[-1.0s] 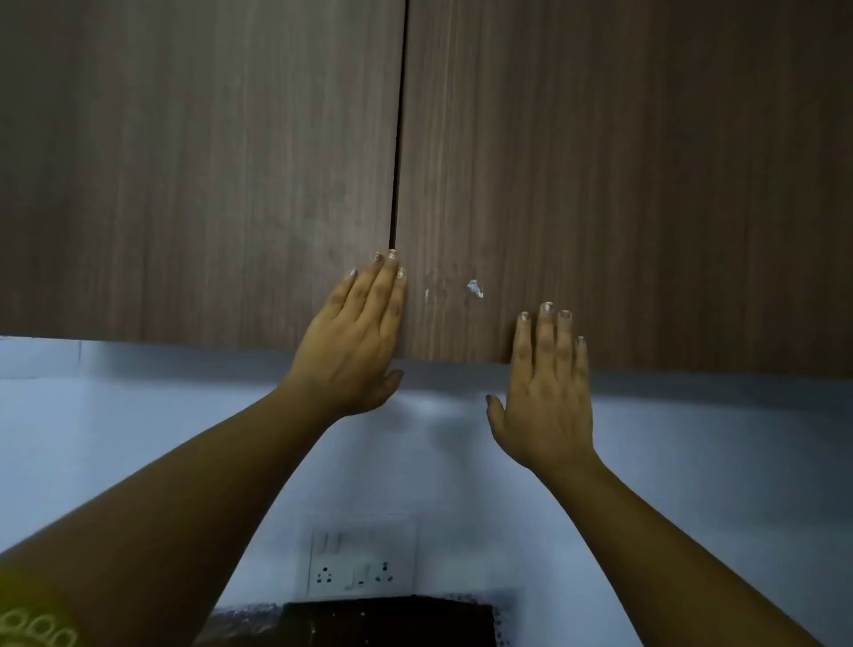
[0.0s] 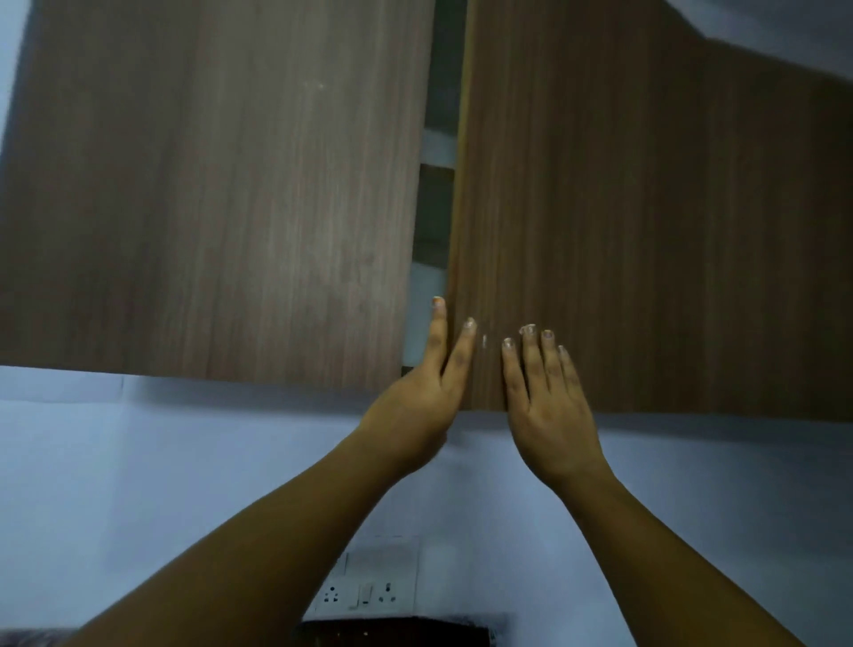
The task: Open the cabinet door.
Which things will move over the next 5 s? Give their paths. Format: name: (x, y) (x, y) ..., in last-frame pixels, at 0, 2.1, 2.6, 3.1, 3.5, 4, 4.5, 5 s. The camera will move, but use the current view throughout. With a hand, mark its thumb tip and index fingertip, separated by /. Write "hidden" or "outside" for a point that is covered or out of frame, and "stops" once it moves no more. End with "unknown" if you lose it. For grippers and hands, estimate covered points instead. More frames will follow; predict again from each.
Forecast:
right wooden cabinet door: (573, 200) hidden (753, 200) (753, 200) (753, 200) (753, 200) (753, 200) hidden
left wooden cabinet door: (213, 187) (213, 187) (213, 187) (213, 187) (213, 187) (217, 196) (202, 130) outside

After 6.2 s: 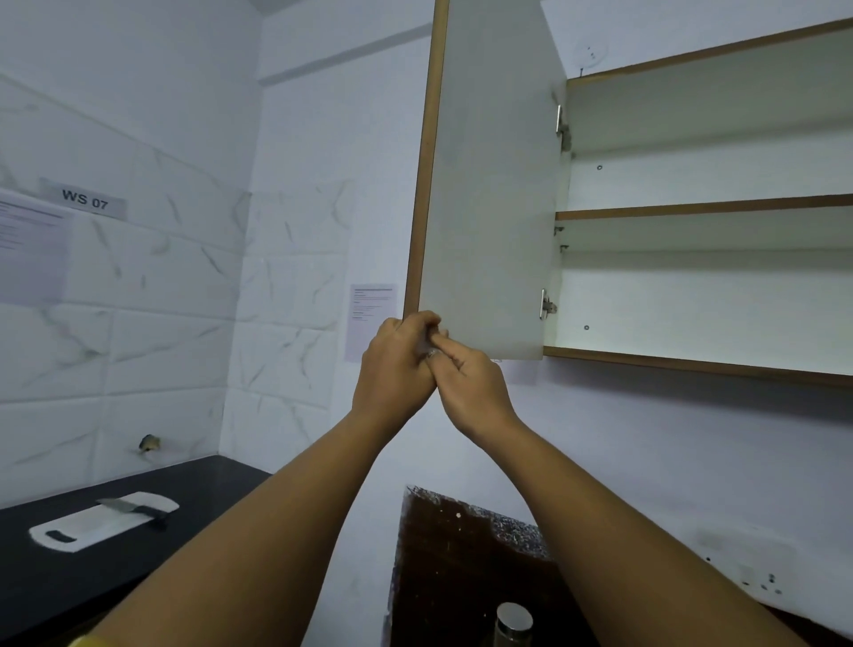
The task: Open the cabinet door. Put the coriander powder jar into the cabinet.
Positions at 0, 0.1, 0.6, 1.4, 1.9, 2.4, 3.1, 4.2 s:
left wooden cabinet door: (486, 187) (488, 187) (430, 253) stops
coriander powder jar with grey lid: hidden hidden hidden outside outside outside outside (647, 489)
left hand: (433, 342)/(436, 315) (435, 346)/(440, 314) (507, 474)/(472, 421) outside outside outside outside (661, 557)/(618, 487)
right hand: (436, 346)/(425, 322) (439, 346)/(431, 318) (509, 477)/(506, 430) outside outside outside outside (650, 551)/(647, 516)

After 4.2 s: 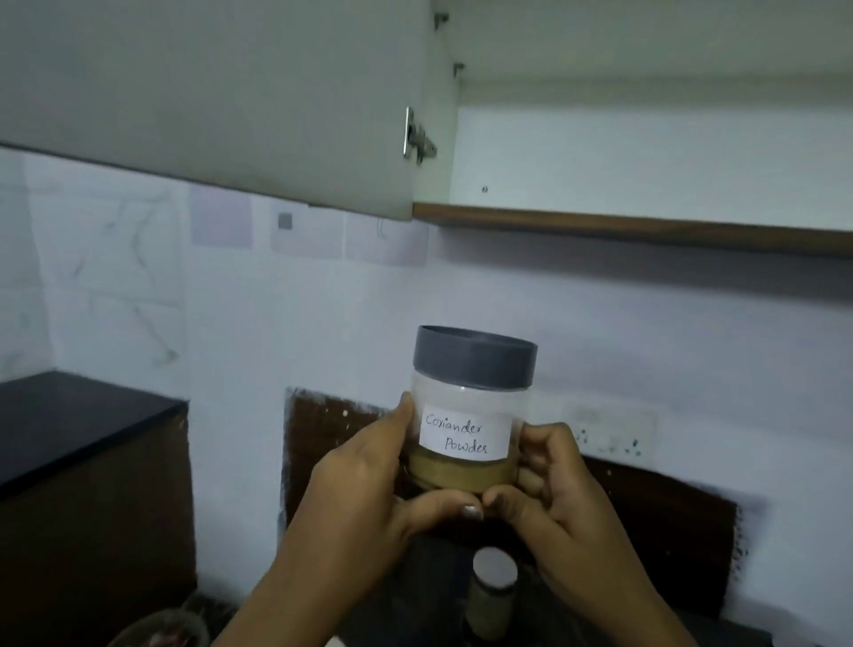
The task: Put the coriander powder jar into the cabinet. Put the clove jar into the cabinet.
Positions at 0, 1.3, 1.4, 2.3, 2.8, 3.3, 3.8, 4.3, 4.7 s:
coriander powder jar with grey lid: (469, 411) (463, 182) stops
left hand: (488, 513)/(449, 399) (457, 202)/(444, 200) (456, 204)/(443, 206) (486, 311)/(476, 238) outside outside outside outside outside
right hand: (478, 498)/(491, 436) (471, 195)/(484, 189) (472, 196)/(483, 191) (474, 296)/(488, 238) outside/(593, 639) outside outside outside outside

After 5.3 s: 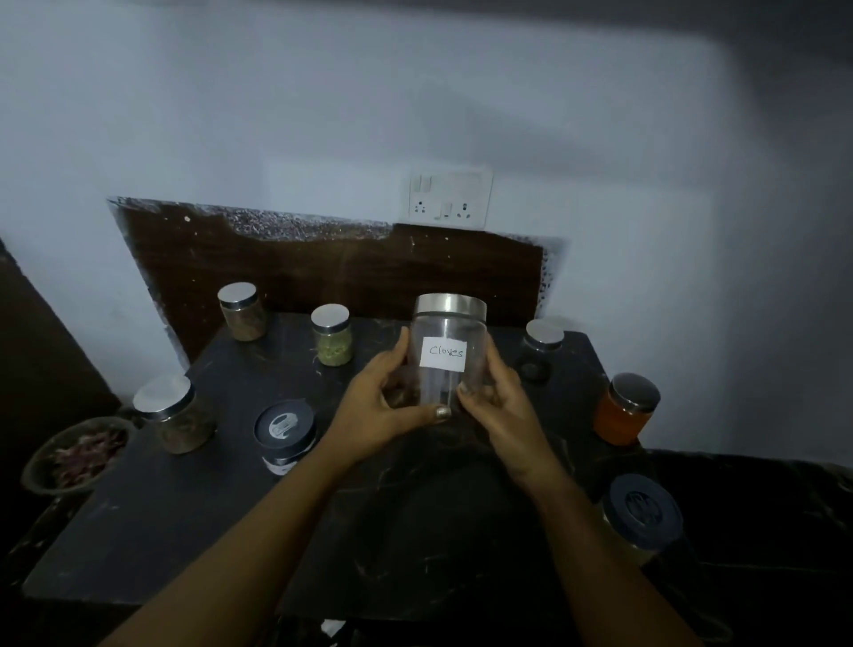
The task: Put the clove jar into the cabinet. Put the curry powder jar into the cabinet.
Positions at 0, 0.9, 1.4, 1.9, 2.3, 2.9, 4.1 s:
clove jar with steel lid: (446, 355) outside outside outside outside stops
left hand: (450, 412)/(416, 322) outside outside outside outside (395, 64)/outside (648, 539)/(616, 471)
right hand: (452, 384)/(478, 328) outside outside outside outside (391, 43)/outside (627, 550)/(624, 470)

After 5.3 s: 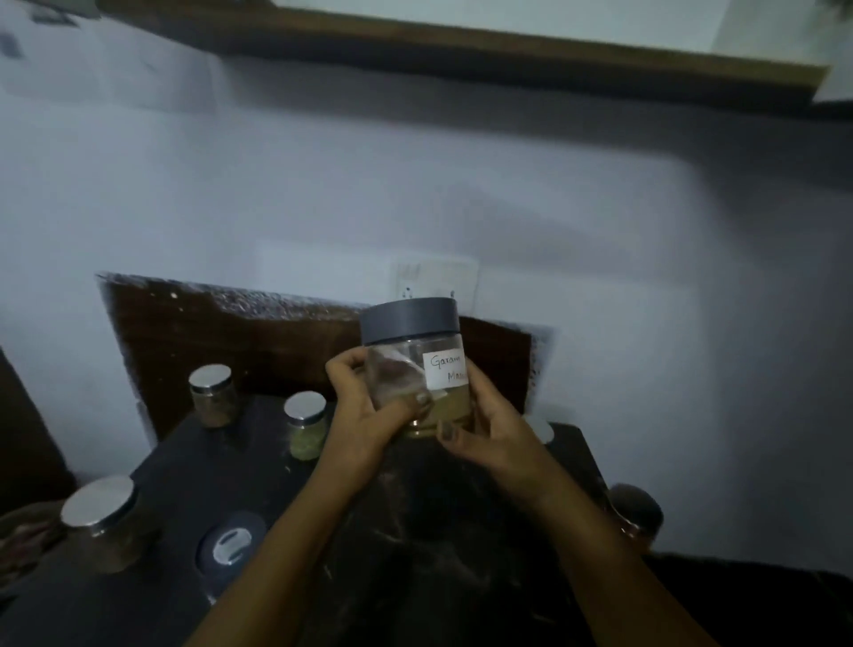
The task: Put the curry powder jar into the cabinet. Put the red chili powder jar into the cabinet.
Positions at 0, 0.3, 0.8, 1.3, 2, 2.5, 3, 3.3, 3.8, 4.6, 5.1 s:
garam masala (curry powder) jar with grey lid: (416, 367) (350, 299) (291, 183) outside outside outside outside stops
left hand: (433, 404)/(384, 347) (335, 321)/(318, 281) (270, 217)/(269, 181) (255, 27)/outside (302, 12)/outside (307, 38)/outside (364, 128)/(349, 45) (447, 282)/(449, 216) (608, 549)/(605, 468) (641, 567)/(604, 494) (647, 556)/(616, 482)
right hand: (425, 433)/(438, 348) (347, 373)/(381, 306) (283, 240)/(320, 195) (291, 55)/outside outside outside (344, 106)/(378, 32) (435, 267)/(470, 216) (615, 519)/(645, 494) (623, 555)/(671, 499) (630, 542)/(650, 501)

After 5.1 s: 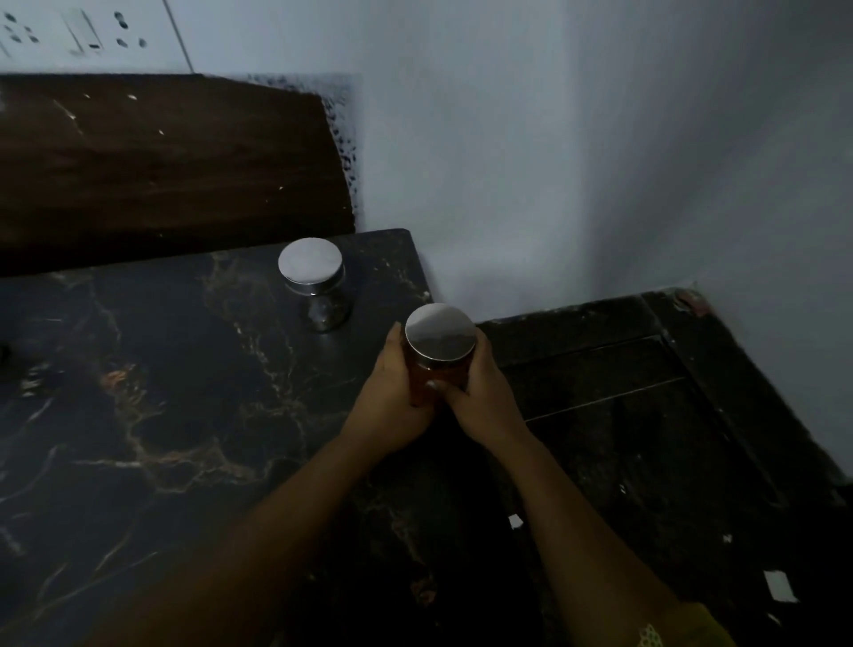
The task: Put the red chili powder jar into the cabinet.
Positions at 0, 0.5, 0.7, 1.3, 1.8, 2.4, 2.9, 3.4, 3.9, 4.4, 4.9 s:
red chili powder jar with steel lid: (439, 351) (232, 295) outside hidden hidden hidden hidden hidden hidden hidden hidden
left hand: (444, 395)/(410, 312) (339, 375)/(183, 201) (28, 372)/outside unknown
right hand: (427, 381)/(459, 320) (197, 339)/(315, 243) outside/(92, 185) unknown

